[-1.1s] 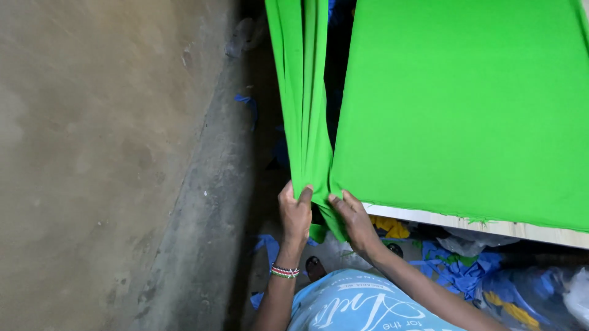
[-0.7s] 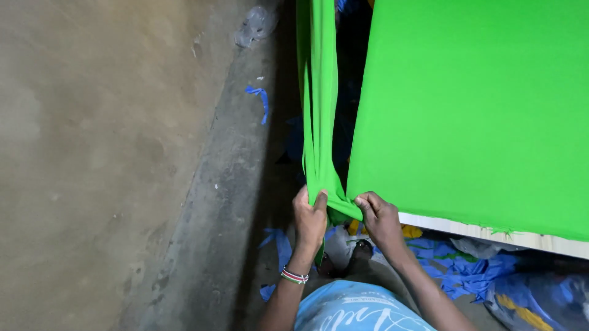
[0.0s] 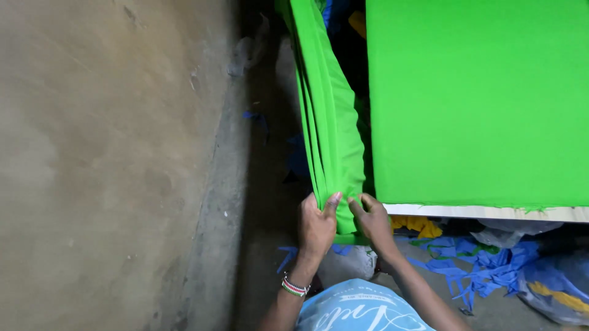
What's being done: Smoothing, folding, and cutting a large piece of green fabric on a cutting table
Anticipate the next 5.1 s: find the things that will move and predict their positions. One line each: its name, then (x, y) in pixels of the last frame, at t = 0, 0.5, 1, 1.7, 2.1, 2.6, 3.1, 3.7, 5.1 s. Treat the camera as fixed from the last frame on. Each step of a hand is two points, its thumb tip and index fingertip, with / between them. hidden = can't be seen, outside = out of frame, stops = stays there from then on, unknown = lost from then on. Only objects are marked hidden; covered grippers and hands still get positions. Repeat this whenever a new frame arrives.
large green fabric piece: (331, 124) (287, 131) (314, 143) (322, 144) (307, 157) (293, 164) (294, 153) (297, 164) (305, 148)
left hand: (337, 189)/(335, 195) (301, 231)/(303, 218) (271, 244)/(277, 230) (219, 230)/(229, 217) (292, 209)/(297, 201) (299, 214)/(299, 210) (288, 238)/(295, 236) (283, 255)/(287, 252) (278, 259)/(275, 259)
right hand: (353, 200)/(355, 202) (311, 245)/(316, 251) (389, 231)/(387, 227) (461, 218)/(463, 215) (337, 220)/(337, 219) (306, 243)/(310, 239) (294, 253)/(300, 254) (296, 263)/(299, 265) (293, 265)/(291, 260)

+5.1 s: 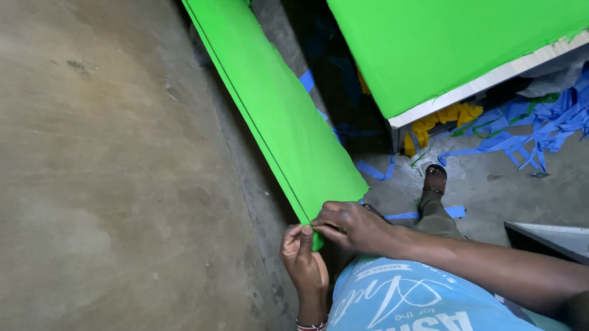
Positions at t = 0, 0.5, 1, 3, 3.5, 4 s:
large green fabric piece: (276, 115) (273, 113) (274, 112) (160, 186) (204, 116) (349, 40)
right hand: (317, 231)/(314, 226) (313, 235)/(313, 231) (320, 233)/(314, 229) (342, 178)/(340, 179) (466, 83)/(469, 88) outside

